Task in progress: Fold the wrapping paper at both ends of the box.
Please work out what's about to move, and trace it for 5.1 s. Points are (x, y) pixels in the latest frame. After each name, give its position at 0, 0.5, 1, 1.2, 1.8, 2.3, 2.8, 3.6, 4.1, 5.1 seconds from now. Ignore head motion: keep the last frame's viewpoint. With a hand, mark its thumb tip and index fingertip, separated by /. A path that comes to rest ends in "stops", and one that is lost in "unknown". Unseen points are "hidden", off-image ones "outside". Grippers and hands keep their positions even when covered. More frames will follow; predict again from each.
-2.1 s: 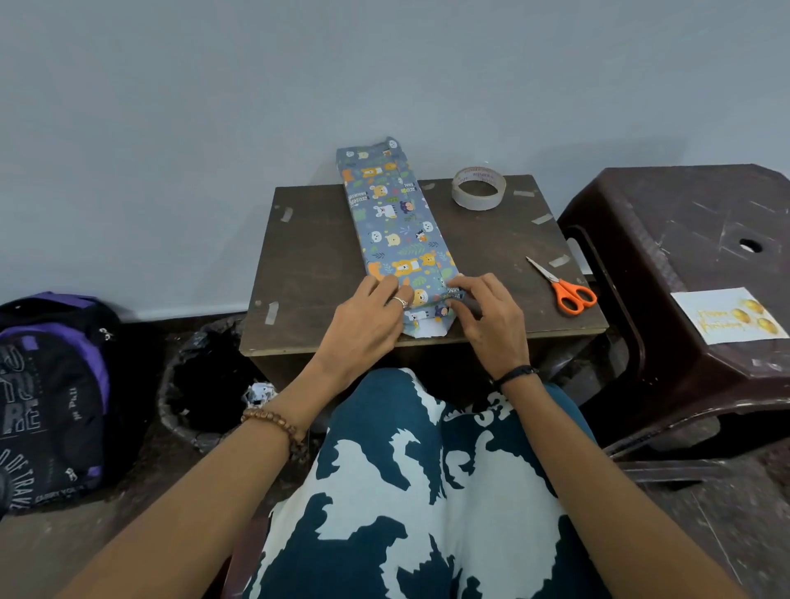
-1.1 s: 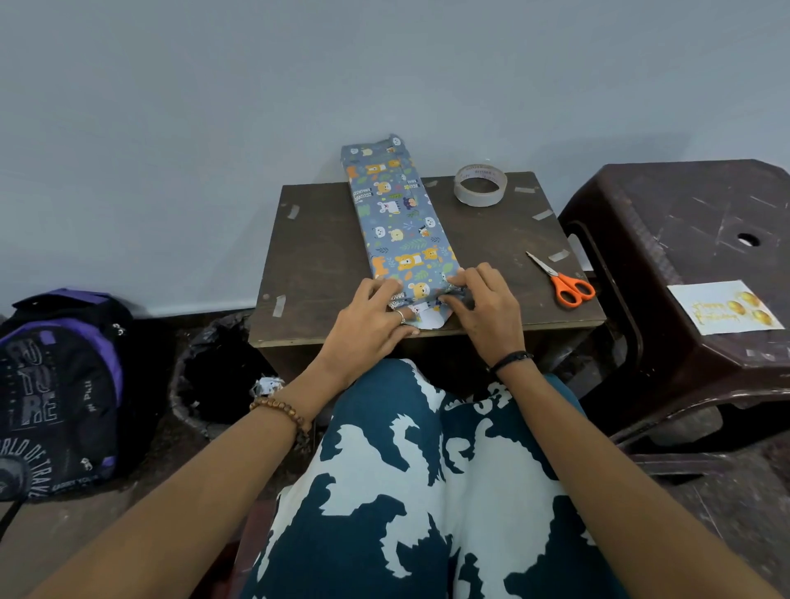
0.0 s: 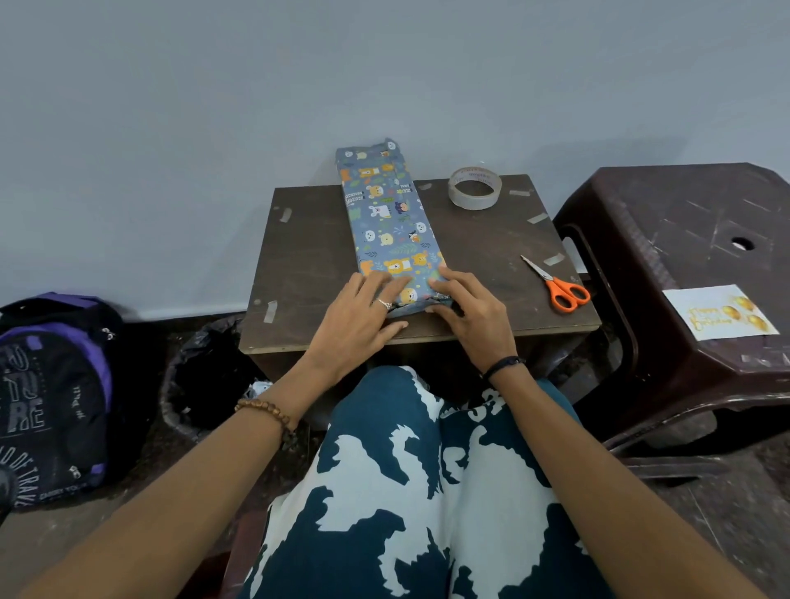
left hand: (404, 316)/(400, 276) (410, 309)/(409, 260) (376, 304)/(407, 258) (374, 305)/(407, 264) (384, 301)/(407, 265) (410, 313)/(414, 262) (390, 308)/(402, 291) (376, 296)/(392, 270) (377, 292)/(391, 271) (377, 308)/(395, 287)
right hand: (433, 302)/(436, 283) (466, 318)/(434, 272) (452, 304)/(439, 279) (446, 307)/(433, 293) (452, 303)/(433, 277) (435, 307)/(441, 290) (437, 308)/(437, 297) (454, 293)/(444, 272) (445, 290)/(445, 277) (454, 302)/(442, 282)

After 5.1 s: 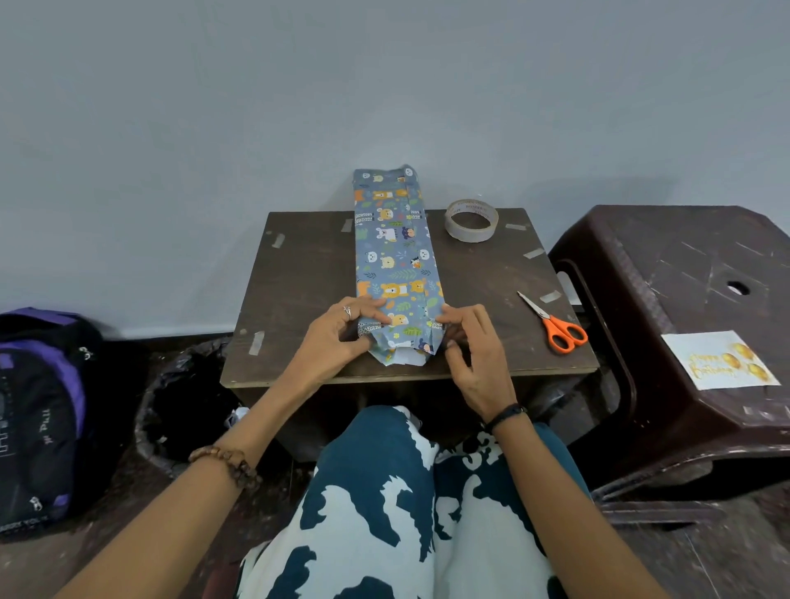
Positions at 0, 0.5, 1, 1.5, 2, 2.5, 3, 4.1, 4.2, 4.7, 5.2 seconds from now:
left hand: (369, 342)/(388, 323) (374, 336)/(392, 326) (372, 334)/(401, 323) (395, 325)/(401, 313) (369, 335)/(392, 307) (357, 352)/(391, 319) (372, 339)/(390, 314) (366, 332)/(391, 312) (370, 334)/(390, 315) (374, 329)/(382, 328) (372, 342)/(380, 334)
right hand: (449, 340)/(436, 319) (435, 328)/(437, 318) (442, 329)/(429, 327) (418, 331)/(436, 310) (444, 335)/(436, 307) (423, 338)/(423, 309) (395, 330)/(400, 325) (440, 332)/(437, 322) (440, 330)/(439, 323) (444, 327)/(431, 333) (434, 335)/(426, 334)

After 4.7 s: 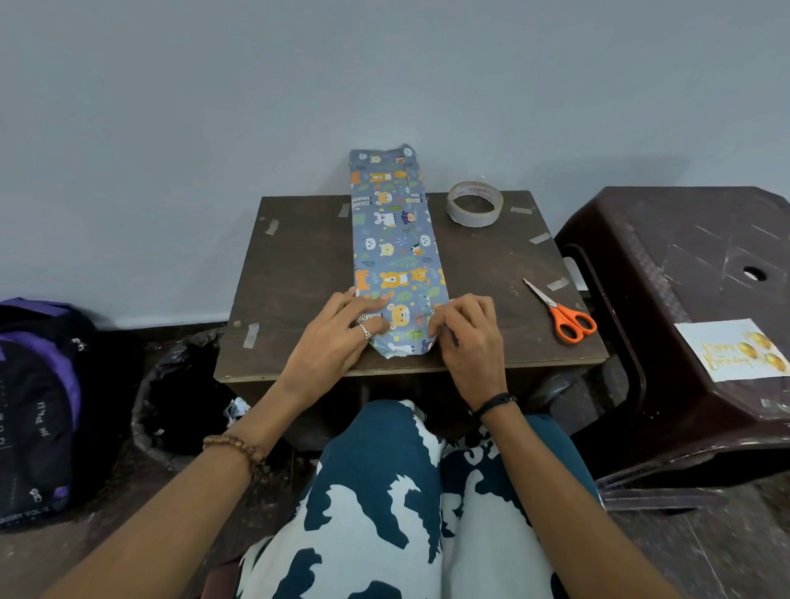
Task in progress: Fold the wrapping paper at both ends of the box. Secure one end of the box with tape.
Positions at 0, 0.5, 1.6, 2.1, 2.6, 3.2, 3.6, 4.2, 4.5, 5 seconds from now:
box wrapped in blue cartoon paper: (394, 246) (393, 245) (393, 242) (392, 239) (395, 236) (394, 240) (396, 233) stops
roll of clear tape: (474, 204) (474, 204) (474, 204) (474, 204) (474, 204) (474, 204) (479, 202) (482, 250) (500, 261) (498, 262)
left hand: (373, 321)/(382, 320) (371, 334)/(380, 326) (384, 333)/(383, 331) (378, 321)/(379, 319) (411, 323)/(413, 268) (421, 316)/(420, 280) (422, 320)/(423, 276) (417, 314)/(420, 271) stops
right hand: (446, 318)/(433, 325) (436, 327)/(428, 326) (423, 320)/(428, 299) (420, 320)/(430, 297) (423, 317)/(430, 299) (433, 317)/(428, 298) (469, 231)/(462, 218) (473, 268)/(480, 263) (488, 277)/(493, 259) (481, 276)/(485, 279)

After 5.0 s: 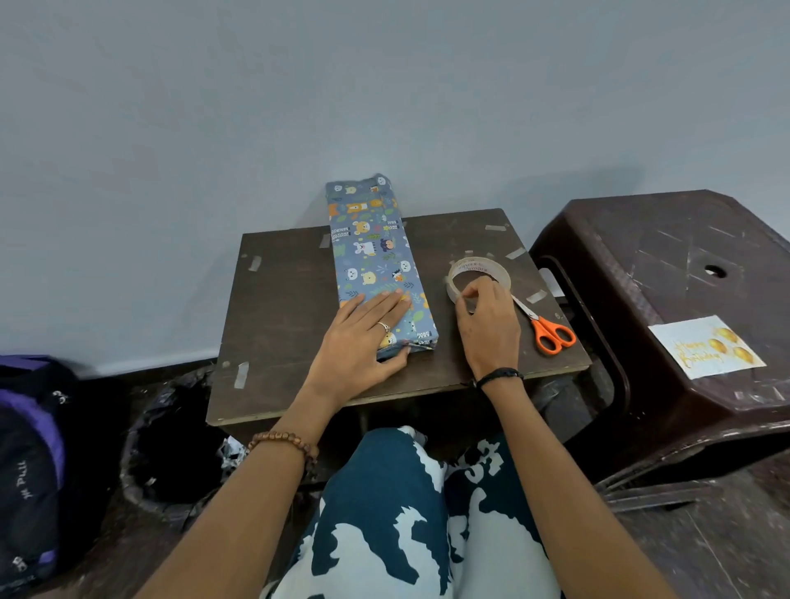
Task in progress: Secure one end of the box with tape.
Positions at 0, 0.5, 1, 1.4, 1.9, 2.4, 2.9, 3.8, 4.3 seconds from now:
roll of clear tape: (478, 282) (478, 282) (460, 280) stops
right hand: (463, 296)/(467, 298) (465, 297)/(465, 294) (461, 310)/(463, 315) (460, 312)/(464, 313) (465, 313)/(470, 316) (422, 355)/(423, 353) (413, 362)/(415, 359) (420, 337)/(424, 340) (420, 339)/(422, 339)

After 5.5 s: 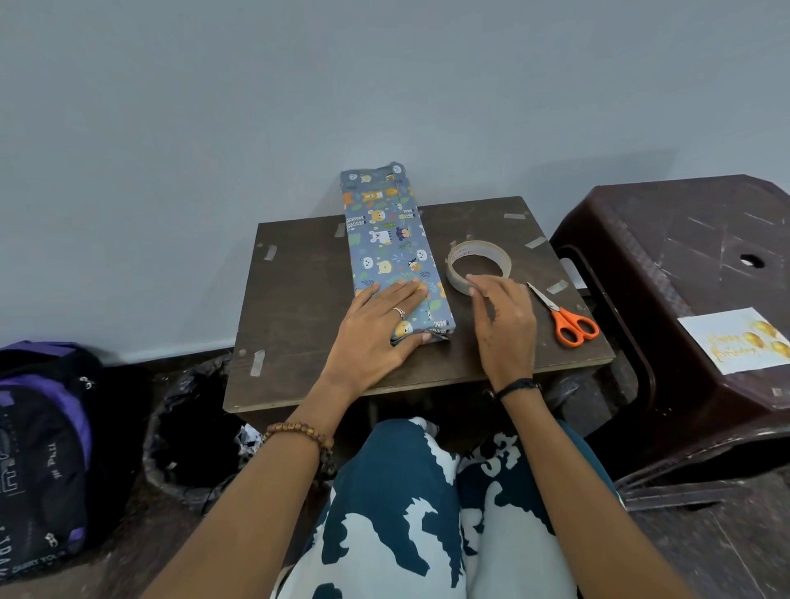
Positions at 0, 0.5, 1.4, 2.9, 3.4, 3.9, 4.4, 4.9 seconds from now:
box wrapped in blue cartoon paper: (390, 248) (393, 246) (393, 247) (387, 257) stops
roll of clear tape: (478, 266) (476, 259) (496, 260) (490, 264) stops
left hand: (430, 328)/(422, 285) (428, 324)/(422, 283) (429, 324)/(421, 282) (382, 369)/(360, 291) (397, 363)/(372, 315) (385, 354)/(360, 299) (381, 357)/(367, 305) (379, 357)/(362, 298)
right hand: (476, 289)/(472, 276) (461, 277)/(468, 274) (478, 297)/(474, 296) (445, 302)/(445, 295) (398, 337)/(396, 337) (397, 353)/(394, 349) (395, 356)/(395, 355) (393, 343)/(387, 348)

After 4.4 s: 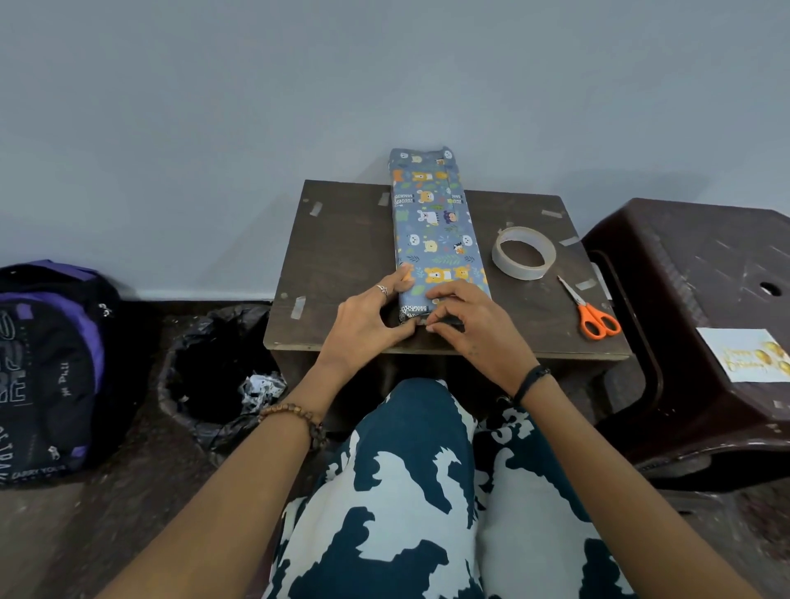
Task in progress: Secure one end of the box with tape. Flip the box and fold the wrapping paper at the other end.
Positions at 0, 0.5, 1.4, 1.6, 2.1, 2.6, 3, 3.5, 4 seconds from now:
box wrapped in blue cartoon paper: (433, 231) (435, 230) (438, 232) (440, 235) (448, 238) (440, 235) (423, 246) (366, 259) (390, 260)
left hand: (415, 323)/(409, 273) (414, 323)/(407, 264) (426, 318)/(408, 266) (429, 319)/(411, 270) (413, 288)/(409, 285) (475, 253)/(415, 204) (447, 297)/(387, 233) (342, 273)/(380, 221) (415, 247)/(439, 220)
right hand: (431, 323)/(430, 323) (432, 310)/(425, 314) (418, 312)/(442, 247) (424, 308)/(441, 249) (499, 287)/(496, 261) (448, 304)/(453, 282) (467, 303)/(468, 281) (490, 284)/(508, 252) (477, 310)/(472, 293)

